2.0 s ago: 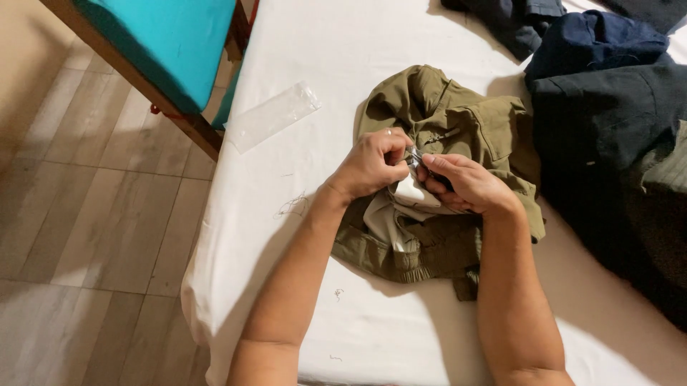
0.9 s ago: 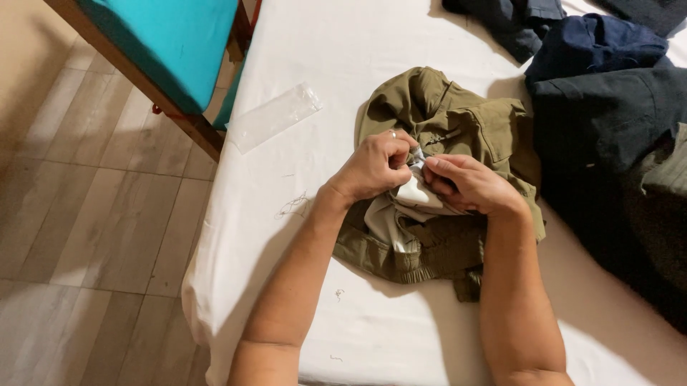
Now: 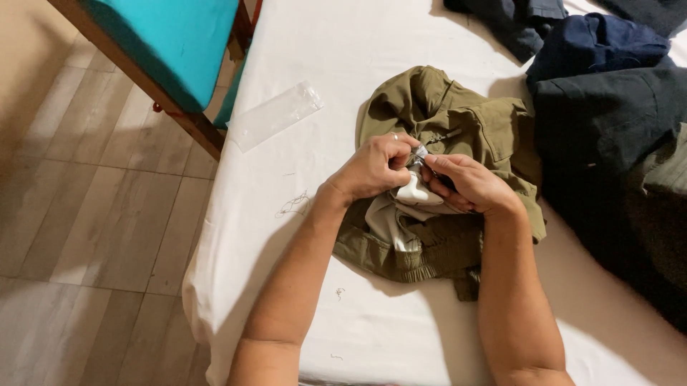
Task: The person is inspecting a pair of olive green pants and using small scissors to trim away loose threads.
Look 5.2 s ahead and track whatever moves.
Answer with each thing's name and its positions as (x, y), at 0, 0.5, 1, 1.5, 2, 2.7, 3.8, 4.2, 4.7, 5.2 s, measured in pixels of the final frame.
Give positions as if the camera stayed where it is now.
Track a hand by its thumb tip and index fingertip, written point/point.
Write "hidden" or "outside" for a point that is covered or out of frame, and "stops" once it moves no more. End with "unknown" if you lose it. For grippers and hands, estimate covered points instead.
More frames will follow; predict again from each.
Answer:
small thread scissors: (427, 168) (425, 166) (448, 147) (458, 137) (450, 146) (452, 139) (437, 145) (446, 145) (470, 137) (462, 136)
left hand: (404, 174)/(387, 172) (404, 176)/(387, 172) (417, 175)/(400, 174) (414, 159)/(395, 159) (420, 155)/(405, 145) (416, 160)/(410, 154) (408, 166)/(413, 157) (414, 168)/(416, 158) (409, 146)/(415, 148) (422, 154)/(424, 144)
right hand: (429, 155)/(425, 180) (430, 157)/(428, 182) (420, 157)/(422, 129) (438, 140)/(436, 136) (430, 149)/(426, 149) (436, 136)/(431, 135) (432, 141)/(430, 175) (414, 157)/(418, 149) (441, 150)/(441, 147) (434, 142)/(436, 143)

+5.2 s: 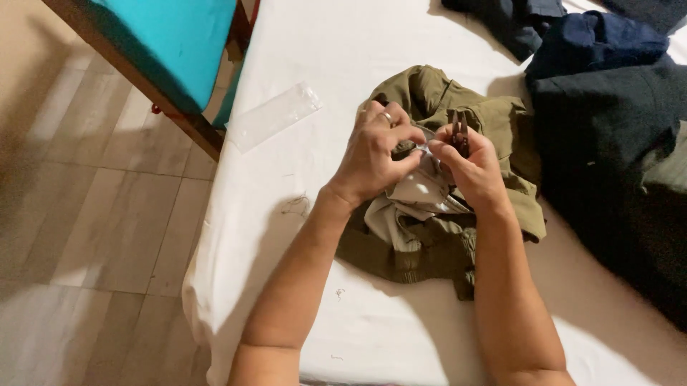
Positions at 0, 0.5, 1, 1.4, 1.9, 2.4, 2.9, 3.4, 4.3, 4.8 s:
small thread scissors: (459, 135) (438, 142) hidden hidden hidden hidden hidden hidden hidden hidden
left hand: (420, 154)/(422, 144) (414, 135)/(412, 141) (414, 134)/(413, 140) (415, 136)/(414, 140) (414, 134)/(414, 140) (311, 141)/(302, 146) (393, 154)/(396, 131) (402, 155)/(406, 145) stops
right hand: (431, 142)/(434, 143) (432, 148)/(430, 167) (422, 155)/(426, 160) (422, 154)/(425, 164) (423, 154)/(425, 164) (427, 151)/(432, 172) (428, 156)/(432, 179) (419, 165)/(423, 180) stops

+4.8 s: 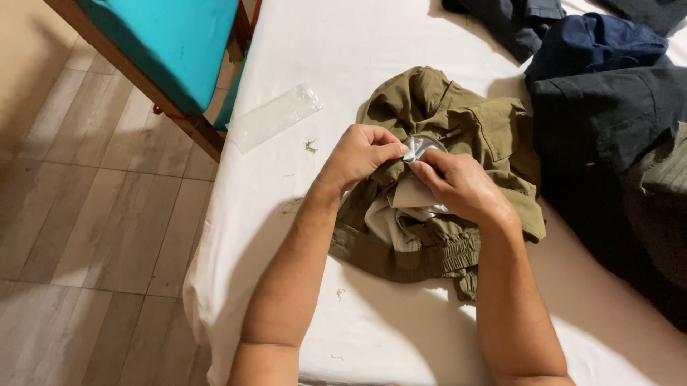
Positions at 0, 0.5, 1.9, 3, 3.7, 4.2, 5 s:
small thread scissors: hidden (449, 158) (445, 152) (443, 145) (445, 141) (450, 146) (458, 140)
left hand: (403, 150)/(405, 149) (409, 147)/(415, 150) (415, 160)/(413, 158) (407, 156)/(409, 155) (420, 158)/(424, 158) (412, 153)/(416, 152) (414, 160)/(418, 158)
right hand: (414, 167)/(423, 177) (419, 169)/(416, 132) (413, 158)/(416, 141) (413, 145)/(415, 144) (420, 149)/(427, 146) (432, 151)/(431, 149) (437, 144)/(434, 143)

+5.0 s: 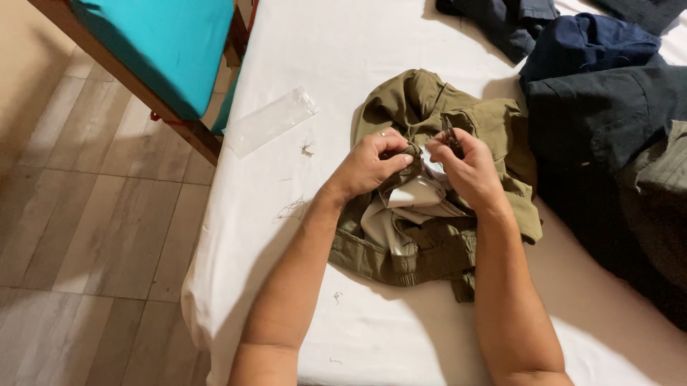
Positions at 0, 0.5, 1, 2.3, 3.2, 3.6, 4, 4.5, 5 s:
small thread scissors: (452, 140) (443, 154) (448, 132) (441, 149) (425, 157) (423, 156) stops
right hand: (431, 144)/(428, 144) (427, 156)/(421, 155) (444, 137)/(438, 155) (423, 150)/(421, 149) (434, 151)/(430, 181) (431, 151)/(430, 182) (425, 151)/(427, 180) stops

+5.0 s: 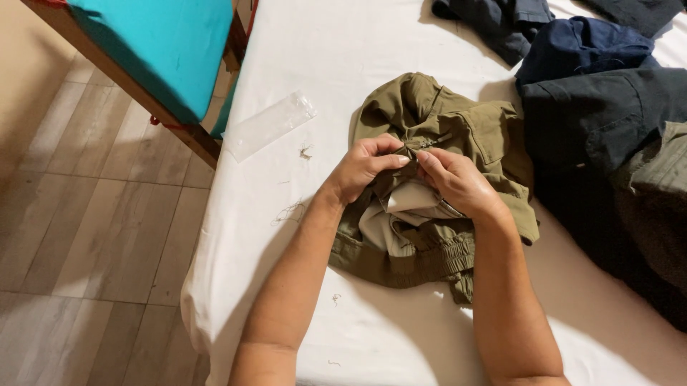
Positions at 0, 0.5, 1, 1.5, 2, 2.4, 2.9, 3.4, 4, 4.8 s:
small thread scissors: (414, 158) (415, 158) (416, 157) (421, 155) (417, 155) (417, 156) (421, 156) (444, 158) (442, 150) (438, 146)
right hand: (420, 153)/(422, 178) (422, 151)/(420, 180) (422, 150)/(417, 178) (429, 151)/(425, 177) (425, 150)/(425, 179) (424, 150)/(425, 178) (427, 148)/(425, 174) (422, 152)/(420, 148) (425, 140)/(426, 141) (424, 154)/(428, 161)

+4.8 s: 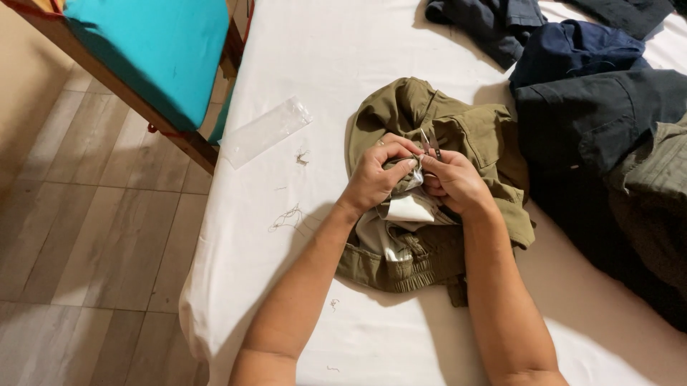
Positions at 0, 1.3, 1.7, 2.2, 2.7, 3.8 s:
small thread scissors: (434, 148) (412, 165) stops
left hand: (416, 162)/(416, 166) (398, 161)/(396, 166) (398, 162)/(397, 166) (398, 161)/(399, 166) stops
right hand: (420, 156)/(423, 163) (414, 160)/(408, 182) stops

